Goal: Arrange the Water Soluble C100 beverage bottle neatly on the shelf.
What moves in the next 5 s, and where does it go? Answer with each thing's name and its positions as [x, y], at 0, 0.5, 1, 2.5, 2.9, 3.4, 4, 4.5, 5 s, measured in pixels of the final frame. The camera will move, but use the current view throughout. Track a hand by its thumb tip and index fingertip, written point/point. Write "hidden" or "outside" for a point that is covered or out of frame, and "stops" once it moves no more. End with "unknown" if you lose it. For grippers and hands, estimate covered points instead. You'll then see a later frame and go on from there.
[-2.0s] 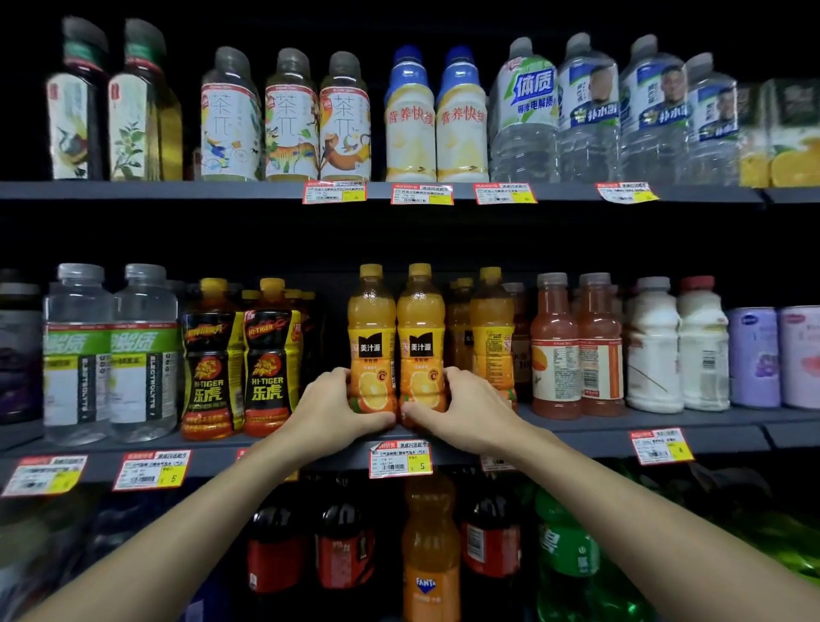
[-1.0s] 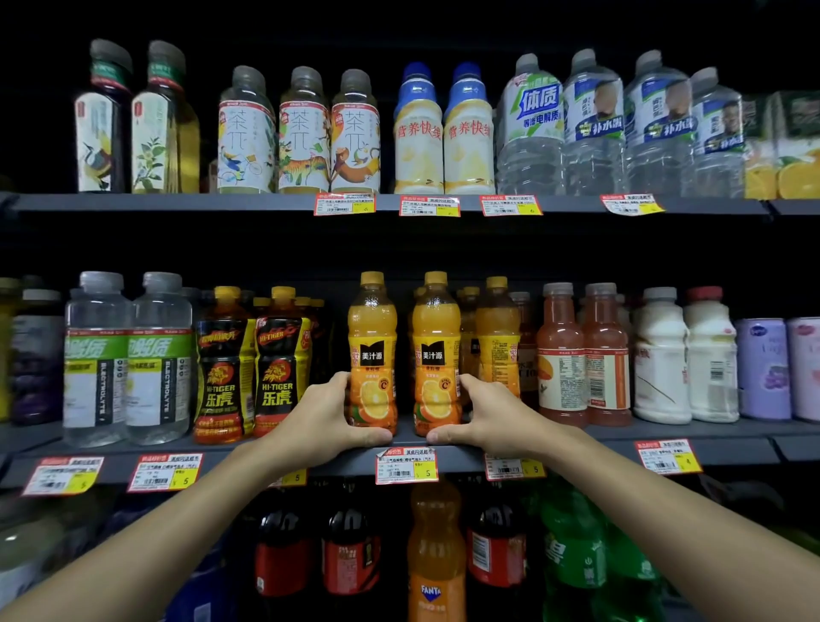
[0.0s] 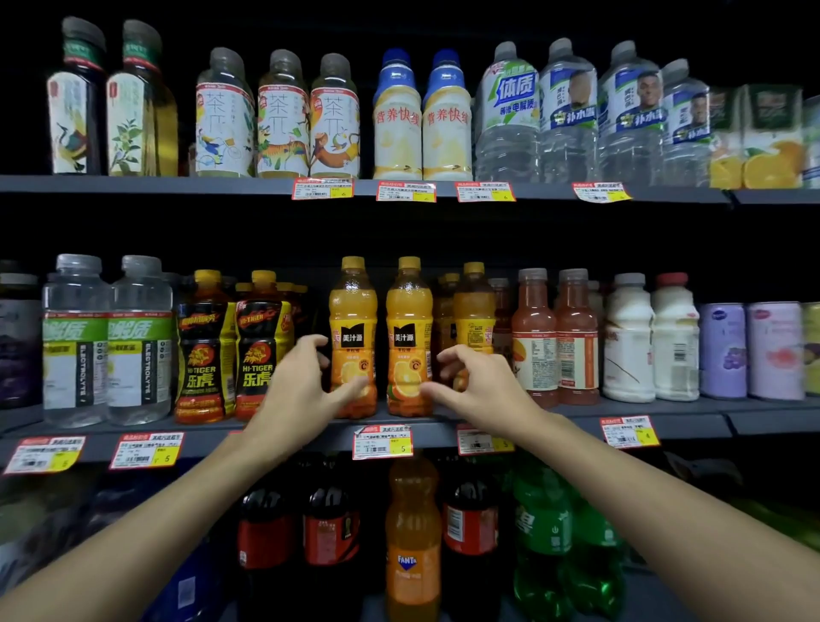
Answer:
left hand: [365, 379]/[326, 337] [501, 384]/[469, 342] [494, 381]/[459, 371] [507, 394]/[472, 356] [511, 410]/[468, 345] [499, 408]/[461, 347] [528, 382]/[500, 357] [557, 375]/[523, 370] [558, 378]/[520, 374]
right hand: [420, 386]/[436, 358] [518, 368]/[563, 345] [518, 367]/[559, 345] [526, 376]/[551, 342] [525, 380]/[544, 349] [521, 386]/[543, 344] [540, 390]/[548, 343] [563, 368]/[580, 353] [585, 381]/[588, 354]

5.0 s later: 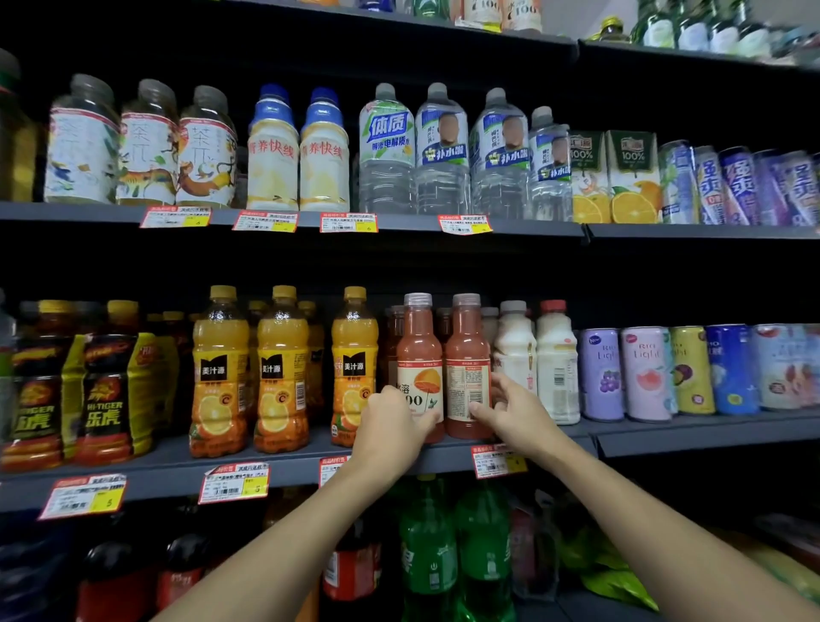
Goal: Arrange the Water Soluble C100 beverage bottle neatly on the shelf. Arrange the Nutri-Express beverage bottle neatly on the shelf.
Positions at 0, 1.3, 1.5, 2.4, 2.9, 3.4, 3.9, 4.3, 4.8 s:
left hand: [435, 406]/[401, 402] [433, 411]/[404, 401] [428, 411]/[405, 400] [447, 435]/[408, 396] [444, 431]/[407, 395] [444, 431]/[407, 395] [443, 431]/[408, 397] [500, 409]/[487, 398] [529, 394]/[520, 393]
right hand: [467, 407]/[475, 380] [467, 411]/[472, 397] [458, 417]/[481, 390] [460, 440]/[473, 391] [463, 437]/[467, 401] [461, 436]/[466, 401] [459, 436]/[471, 404] [543, 380]/[554, 386] [545, 385]/[572, 390]

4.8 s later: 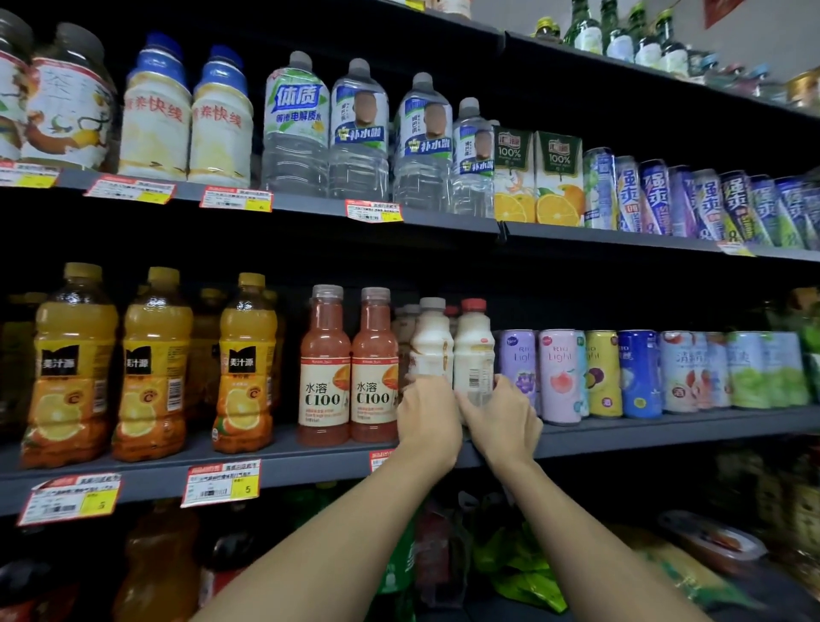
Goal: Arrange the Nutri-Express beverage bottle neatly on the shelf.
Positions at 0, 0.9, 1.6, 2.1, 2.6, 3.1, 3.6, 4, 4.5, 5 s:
left hand: [441, 395]/[434, 394] [457, 405]/[428, 378] [470, 410]/[425, 392] [458, 404]/[425, 399] [457, 405]/[423, 400] [456, 406]/[422, 400] [456, 409]/[419, 399] [456, 427]/[419, 402] stops
right hand: [460, 387]/[488, 392] [472, 394]/[490, 391] [474, 396]/[488, 391] [479, 399]/[485, 391] [468, 392]/[481, 388] [487, 394]/[486, 381] [479, 403]/[484, 381] [473, 431]/[490, 392] [476, 431]/[481, 399] [479, 429]/[480, 400]

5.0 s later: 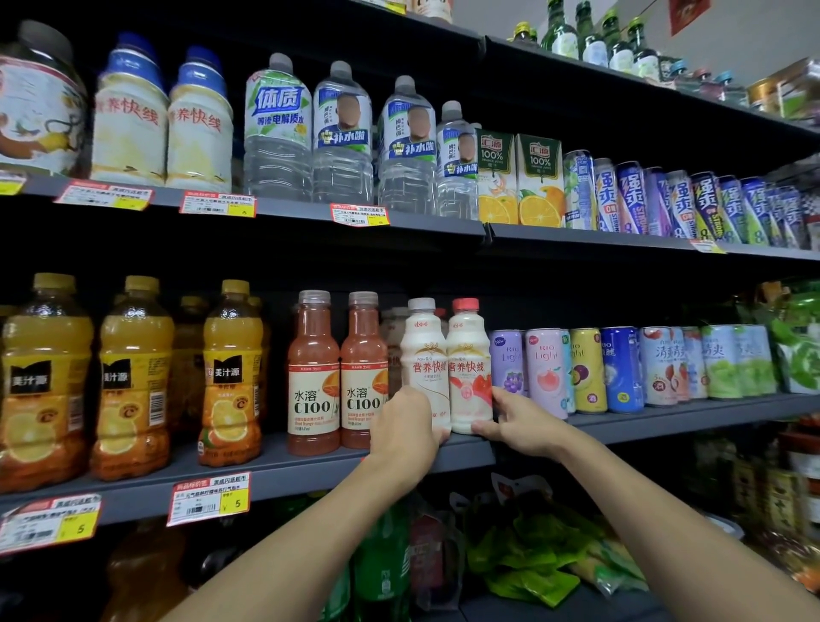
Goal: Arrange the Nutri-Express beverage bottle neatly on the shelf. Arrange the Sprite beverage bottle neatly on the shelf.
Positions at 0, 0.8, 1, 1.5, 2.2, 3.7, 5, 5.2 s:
green Sprite bottle: [381, 572] [381, 572] [381, 572] [381, 572] [381, 572] [318, 581] [323, 580] [324, 580]
left hand: [447, 424]/[414, 407] [448, 423]/[413, 407] [447, 424]/[413, 407] [445, 424]/[411, 407] [424, 462]/[408, 432] outside/[279, 621] outside outside
right hand: [470, 430]/[469, 401] [469, 414]/[485, 389] [471, 415]/[486, 388] [467, 429]/[480, 391] [458, 466]/[479, 457] outside/[413, 586] outside/[403, 601] outside/[402, 611]

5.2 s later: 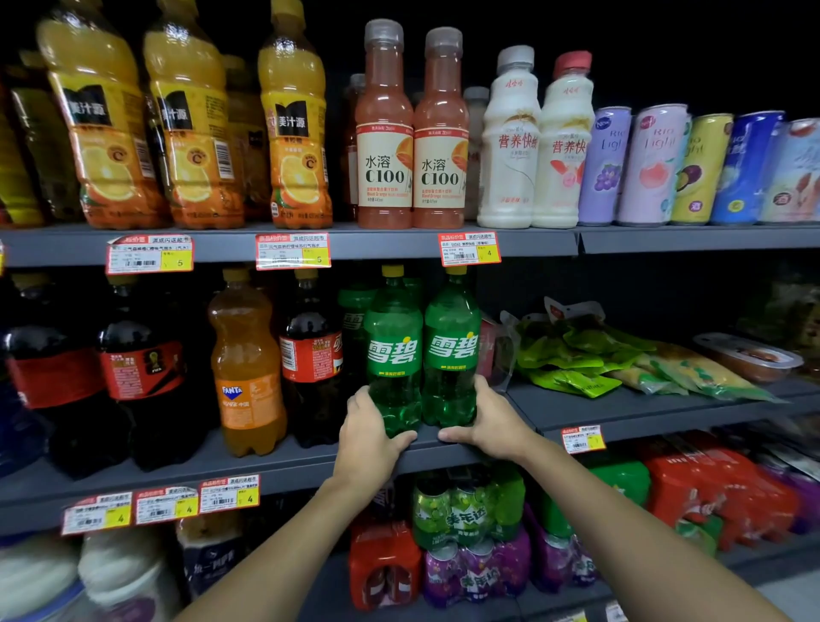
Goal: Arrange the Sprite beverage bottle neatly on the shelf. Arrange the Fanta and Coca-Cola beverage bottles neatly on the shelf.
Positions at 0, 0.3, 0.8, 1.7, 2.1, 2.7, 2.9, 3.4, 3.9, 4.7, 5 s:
left hand: [416, 432]/[366, 386] [418, 430]/[368, 384] [413, 429]/[365, 386] [412, 437]/[363, 384] [320, 412]/[310, 394] [268, 421]/[210, 389] [269, 423]/[229, 389] [259, 435]/[213, 405] [261, 436]/[207, 412] [262, 449]/[211, 391] [259, 450]/[210, 389]
right hand: [433, 436]/[458, 384] [436, 422]/[464, 373] [437, 437]/[458, 387] [434, 439]/[463, 376] [417, 385]/[478, 368] [296, 417]/[347, 378] [288, 424]/[352, 371] [289, 421]/[342, 384] [284, 428]/[345, 389] [285, 451]/[335, 380] [290, 450]/[334, 384]

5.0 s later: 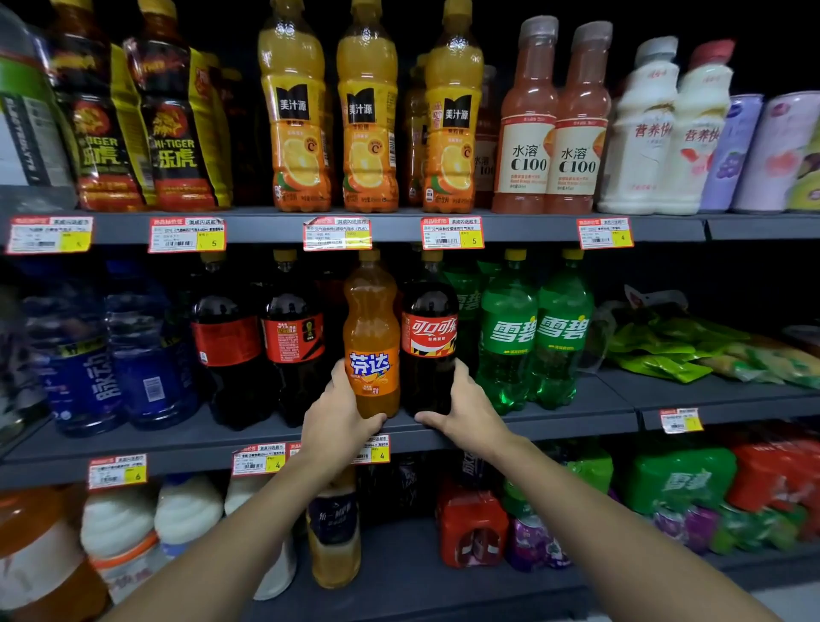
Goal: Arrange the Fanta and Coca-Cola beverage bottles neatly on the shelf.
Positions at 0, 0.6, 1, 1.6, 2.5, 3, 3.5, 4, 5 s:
left hand: [388, 414]/[343, 358] [386, 415]/[344, 360] [384, 414]/[336, 357] [388, 415]/[339, 361] [391, 418]/[341, 362] [295, 401]/[285, 381] [240, 393]/[189, 361] [259, 411]/[216, 363] [249, 418]/[202, 371]
right hand: [415, 415]/[446, 359] [417, 418]/[439, 366] [417, 419]/[441, 363] [420, 416]/[439, 369] [422, 419]/[447, 377] [334, 403]/[343, 398] [275, 396]/[332, 354] [270, 406]/[323, 366] [263, 398]/[323, 362]

